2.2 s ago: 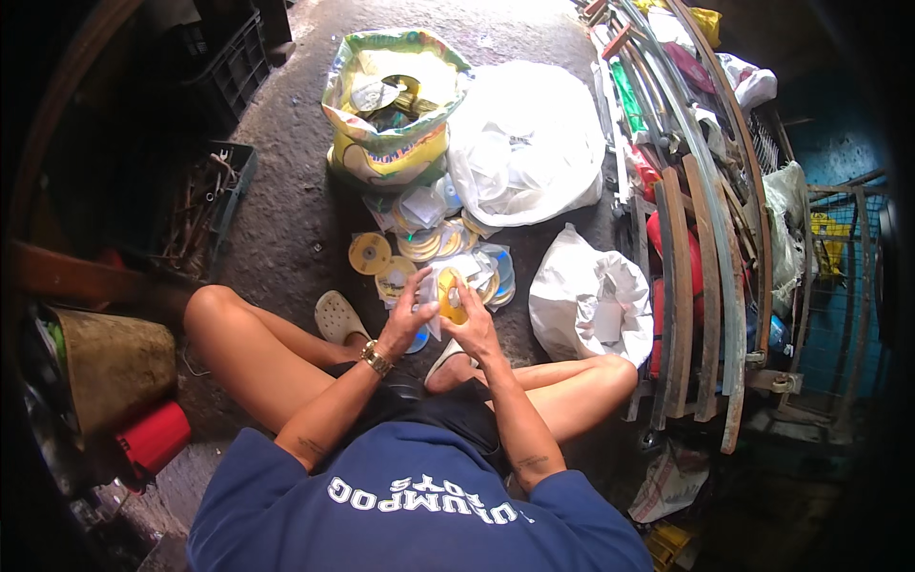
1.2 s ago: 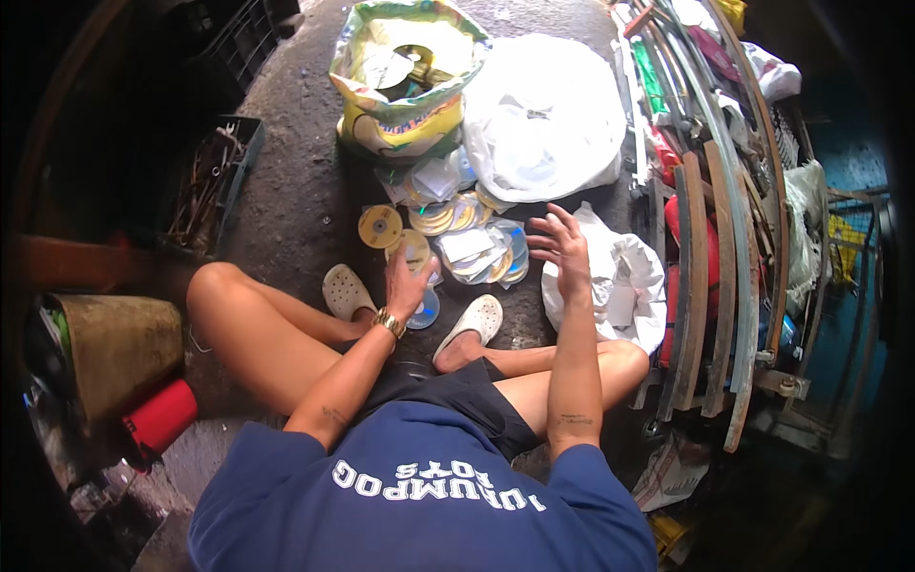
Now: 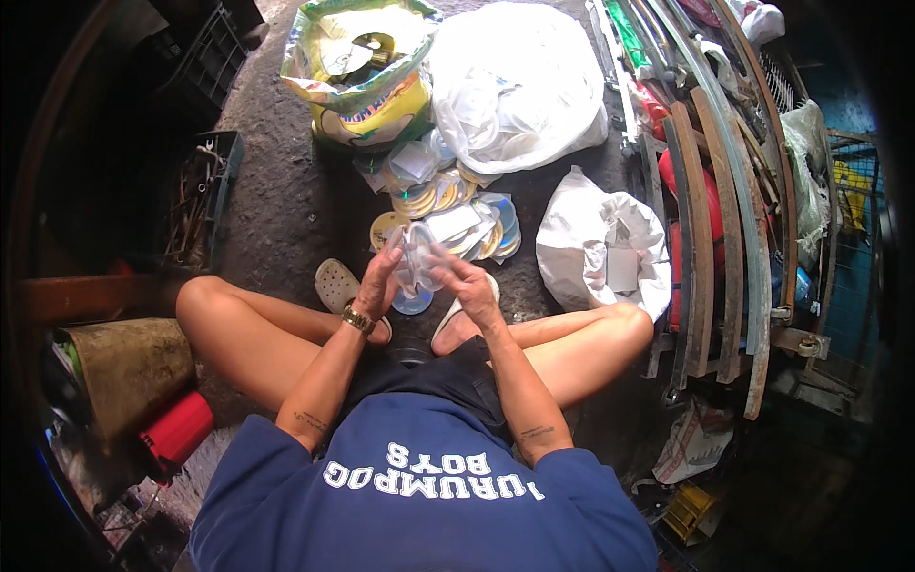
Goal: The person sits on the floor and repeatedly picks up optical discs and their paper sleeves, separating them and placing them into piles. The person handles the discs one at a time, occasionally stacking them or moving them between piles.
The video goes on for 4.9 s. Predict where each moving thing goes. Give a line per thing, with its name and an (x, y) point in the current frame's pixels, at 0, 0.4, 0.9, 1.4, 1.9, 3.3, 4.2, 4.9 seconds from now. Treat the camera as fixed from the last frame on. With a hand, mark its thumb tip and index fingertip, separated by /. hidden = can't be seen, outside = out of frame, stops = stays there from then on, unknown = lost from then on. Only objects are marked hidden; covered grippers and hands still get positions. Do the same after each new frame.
yellow disc: (419, 260) (427, 292) (429, 300) (385, 55) hidden hidden hidden hidden
clear round disc case: (415, 260) (424, 292) (414, 292) (415, 272) hidden hidden hidden hidden
pale yellow disc: (387, 232) (387, 232) (387, 232) (387, 232) (392, 233) (416, 253) (380, 63) hidden
clear round disc case: (387, 232) (387, 232) (387, 232) (387, 232) (392, 233) (415, 253) (401, 258) hidden
left hand: (399, 252)/(409, 230) (431, 269)/(430, 255) (408, 259)/(424, 262) (407, 241)/(418, 243) (413, 253)/(404, 244) (411, 258)/(405, 218) (388, 238)/(412, 237) (409, 219)/(401, 221)
right hand: (432, 277)/(437, 244) (452, 301)/(445, 288) (453, 298)/(444, 294) (446, 207)/(449, 177) (512, 189)/(506, 168) (427, 278)/(438, 234) (440, 212)/(447, 187) (503, 261)/(502, 250)

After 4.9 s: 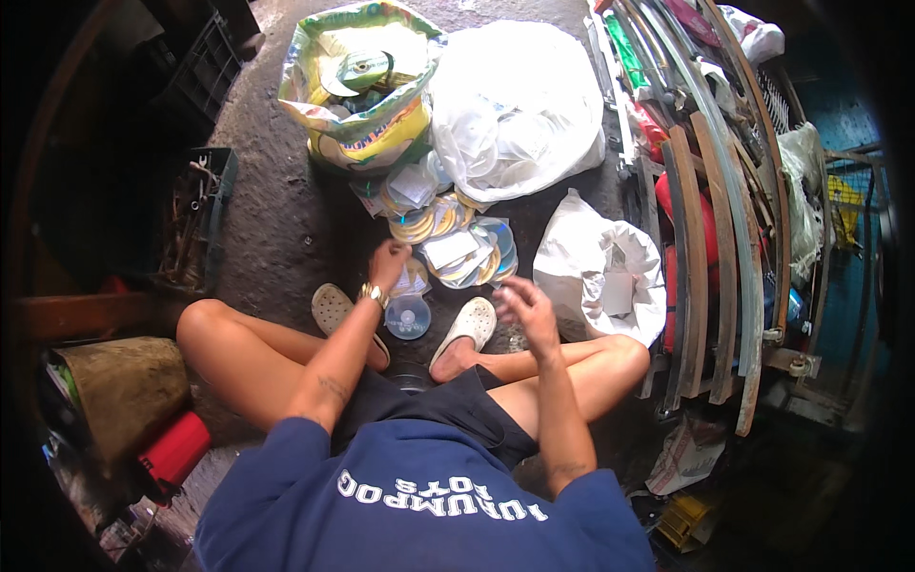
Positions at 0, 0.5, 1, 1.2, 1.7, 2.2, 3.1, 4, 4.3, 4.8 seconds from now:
yellow-labelled shiny disc: hidden hidden hidden (459, 240) (437, 234) (439, 268) (425, 334) (371, 75) stops
clear round disc case: hidden hidden hidden (459, 240) (437, 233) (440, 266) (406, 305) hidden hidden hidden
shiny disc with yellow rim: hidden hidden (362, 223) (343, 256) (335, 239) (335, 239) (335, 239) (335, 239) (334, 238) (382, 238)
clear round case with paper label: hidden hidden (362, 223) (343, 256) (335, 239) (335, 239) (335, 239) (335, 239) (334, 238) (385, 242)
left hand: (407, 245)/(399, 245) (374, 196)/(360, 214) (371, 238)/(360, 238) (351, 273)/(343, 276) (356, 260)/(339, 248) (396, 239)/(431, 240) (403, 265)/(413, 268) (383, 246)/(353, 240) (359, 232)/(331, 226) (347, 234)/(355, 225)
right hand: (504, 293)/(502, 280) (417, 190)/(427, 180) (406, 223)/(421, 200) (396, 246)/(405, 224) (424, 243)/(436, 213) (446, 258)/(460, 245) (435, 338)/(435, 323) (530, 241)/(526, 224) (498, 327)/(497, 315) (427, 263)/(428, 244)

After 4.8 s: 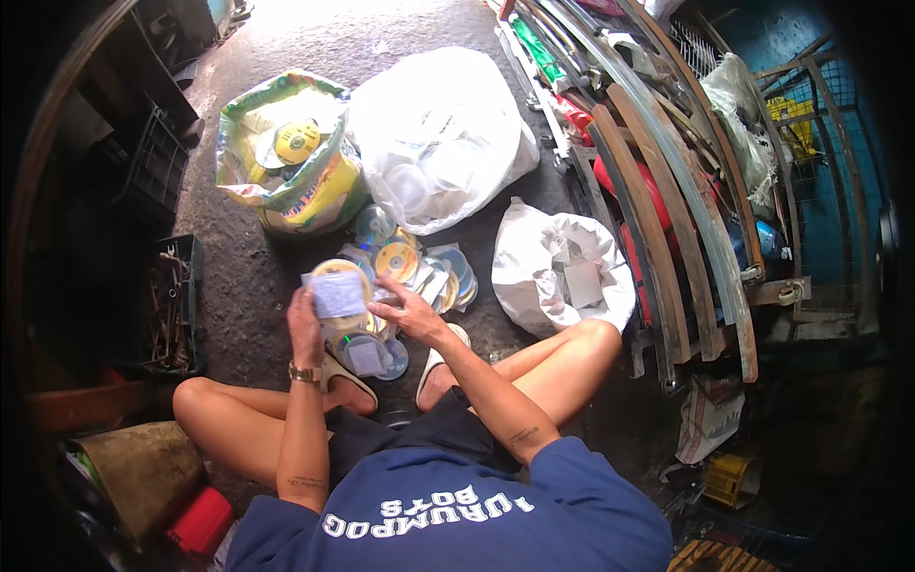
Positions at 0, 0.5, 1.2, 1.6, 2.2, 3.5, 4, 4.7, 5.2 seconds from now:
shiny disc with yellow rim: (339, 290) (378, 339) (330, 200) (286, 148) (286, 148) (286, 148) (286, 148) (286, 148) hidden
clear round case with paper label: (339, 293) (377, 341) (381, 352) (376, 336) hidden hidden hidden hidden hidden
gold shiny disc: hidden (312, 302) (312, 302) (312, 302) (317, 299) (414, 330) (346, 205) (288, 147) (288, 147)
clear round case with paper label: hidden (312, 302) (312, 302) (312, 302) (317, 299) (387, 349) (400, 345) hidden hidden
left hand: (307, 293)/(313, 284) (374, 333)/(374, 303) (369, 320)/(376, 321) (352, 316)/(359, 317) (343, 320)/(313, 279) (383, 343)/(385, 313) (377, 327)/(370, 322) (368, 309)/(365, 309) (397, 240)/(387, 222)
right hand: (379, 304)/(378, 286) (401, 356)/(392, 328) (360, 291)/(349, 266) (388, 344)/(390, 318) (466, 355)/(464, 344) (405, 365)/(422, 304) (400, 237)/(390, 224) (465, 221)/(474, 204) (426, 342)/(433, 327)

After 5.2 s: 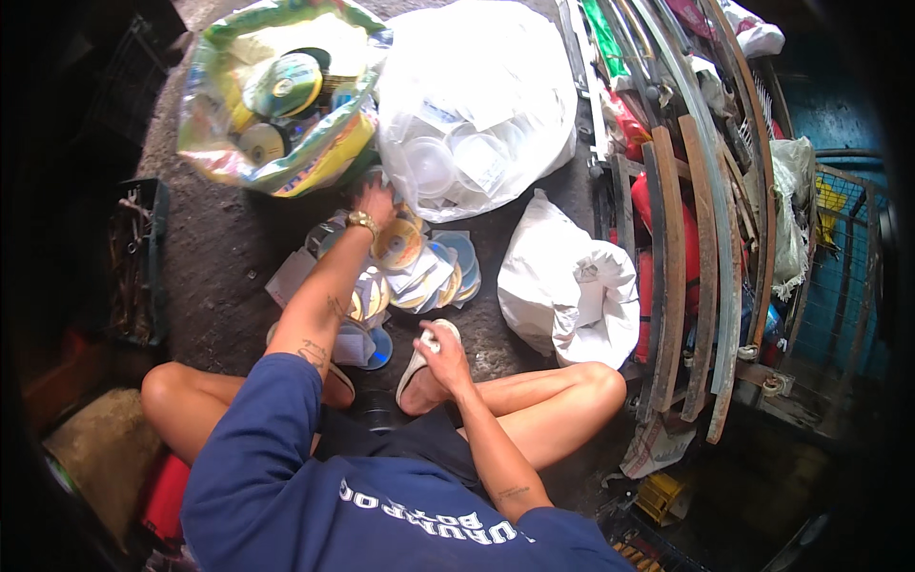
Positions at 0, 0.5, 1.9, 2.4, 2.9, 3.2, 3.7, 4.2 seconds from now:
bluish shiny disc: (375, 186) (375, 206) (377, 360) (387, 391) (361, 432) (363, 421) (377, 320) (253, 108)
clear round clamshell case: (375, 186) (375, 206) (373, 372) (384, 404) (347, 429) (345, 472) (229, 396) (367, 391)
orange-labelled disc in clear case: (397, 245) (402, 298) (389, 358) stops
left hand: (398, 208)/(390, 184) (374, 281)/(386, 243) (389, 385)/(379, 341) (404, 410)/(397, 358) (358, 423)/(325, 354) (336, 436)/(278, 355) (167, 393)/(154, 347) (374, 389)/(375, 346)
right hand: (418, 340)/(426, 322) (437, 273)/(462, 256) (374, 364)/(387, 307) (391, 402)/(377, 354) (378, 450)/(347, 385) (381, 442)/(349, 367) (401, 349)/(391, 321) (376, 386)/(381, 309)

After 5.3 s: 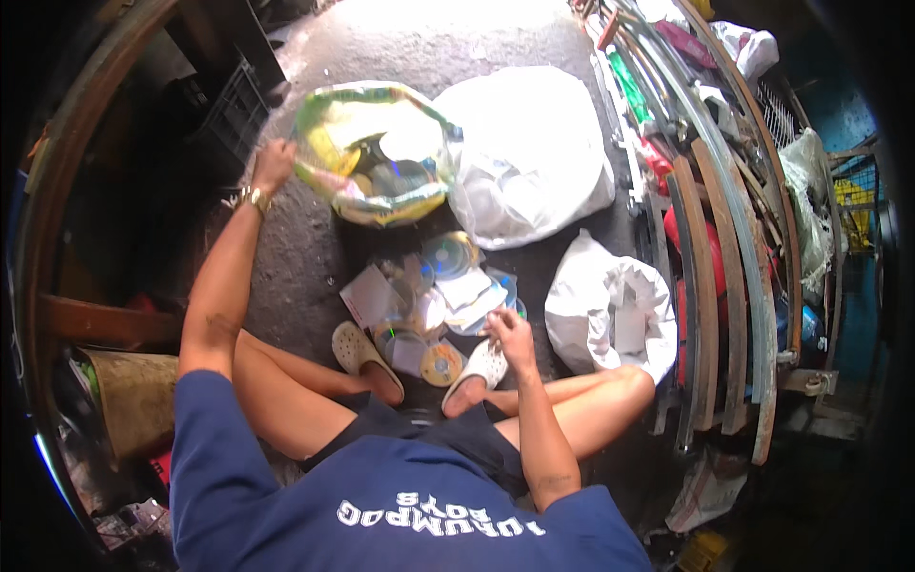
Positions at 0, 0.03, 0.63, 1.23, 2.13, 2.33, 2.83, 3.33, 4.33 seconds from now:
white square disc case: (466, 289) (466, 289) (463, 285) (428, 334) (450, 336) (439, 336) (335, 277) (415, 318) hidden
white disc: hidden hidden hidden hidden hidden (448, 331) (465, 313) hidden hidden
left hand: (292, 144)/(287, 154) (295, 137)/(289, 145) (294, 230)/(298, 247) (401, 300)/(454, 311) (420, 328)/(423, 301) (412, 321)/(423, 301) (284, 299)/(285, 276) (430, 355)/(407, 290) (382, 327)/(380, 321)
right hand: (491, 320)/(489, 316) (491, 316)/(489, 311) (470, 283)/(488, 272) (430, 390)/(431, 352) (470, 332)/(488, 309) (467, 337)/(487, 309) (477, 303)/(479, 294) (403, 324)/(409, 306) (476, 276)/(490, 264)

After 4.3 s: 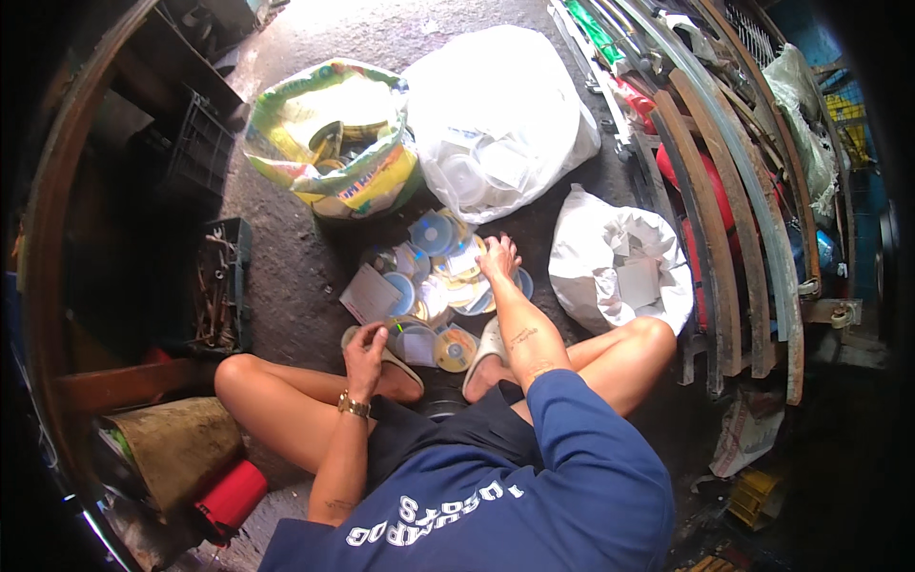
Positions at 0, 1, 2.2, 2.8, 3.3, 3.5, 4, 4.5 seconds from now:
yellow disc: (466, 259) (458, 337) hidden hidden hidden hidden hidden hidden
clear disc case: (466, 259) (444, 334) hidden hidden hidden hidden hidden hidden
clear case with white insert: hidden hidden (476, 284) (473, 291) (441, 320) (424, 310) (439, 320) (431, 316)
left hand: (384, 330)/(381, 324) (438, 320)/(429, 298) (428, 326)/(418, 321) (433, 330)/(424, 322) (432, 312)/(436, 286) (432, 342)/(419, 284) (415, 334)/(415, 294) (394, 322)/(430, 309)
right hand: (473, 257)/(486, 241) (478, 342)/(468, 331) (488, 278)/(502, 257) (484, 292)/(488, 289) (439, 360)/(439, 322) (432, 364)/(433, 304) (450, 356)/(449, 306) (425, 326)/(438, 289)

